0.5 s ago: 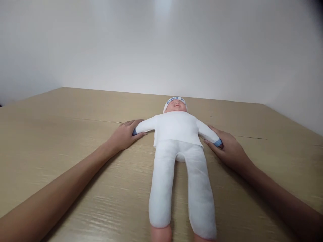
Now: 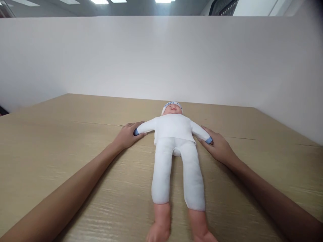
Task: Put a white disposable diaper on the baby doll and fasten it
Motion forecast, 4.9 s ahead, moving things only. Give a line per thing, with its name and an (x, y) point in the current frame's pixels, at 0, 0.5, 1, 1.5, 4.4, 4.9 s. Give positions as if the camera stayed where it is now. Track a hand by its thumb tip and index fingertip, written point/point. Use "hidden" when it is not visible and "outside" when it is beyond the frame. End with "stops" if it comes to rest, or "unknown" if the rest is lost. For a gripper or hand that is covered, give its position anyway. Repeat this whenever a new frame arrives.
left hand: (146, 134)/(145, 123) (131, 129)/(131, 129) (132, 130)/(131, 132) (131, 132)/(131, 134) unknown
right hand: (200, 139)/(199, 128) (222, 139)/(215, 137) (219, 140)/(215, 138) (213, 143)/(214, 136) unknown

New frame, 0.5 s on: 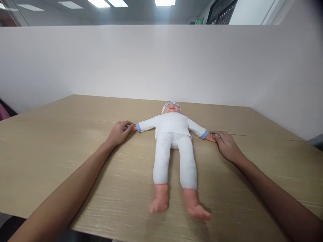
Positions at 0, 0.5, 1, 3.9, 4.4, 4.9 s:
right hand: (216, 135)/(209, 133) (213, 135)/(210, 135) (208, 139)/(209, 133) unknown

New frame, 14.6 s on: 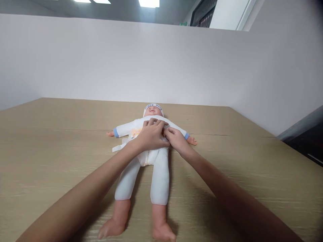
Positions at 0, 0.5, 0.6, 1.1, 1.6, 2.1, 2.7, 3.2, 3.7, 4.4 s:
left hand: (167, 143)/(169, 129) (170, 144)/(168, 129) (171, 143)/(168, 129) (167, 144)/(168, 128) (127, 138)/(128, 134) (124, 148)/(119, 148) (119, 139)/(116, 145) (119, 137)/(115, 144) (122, 132)/(119, 140) (146, 136)/(143, 132)

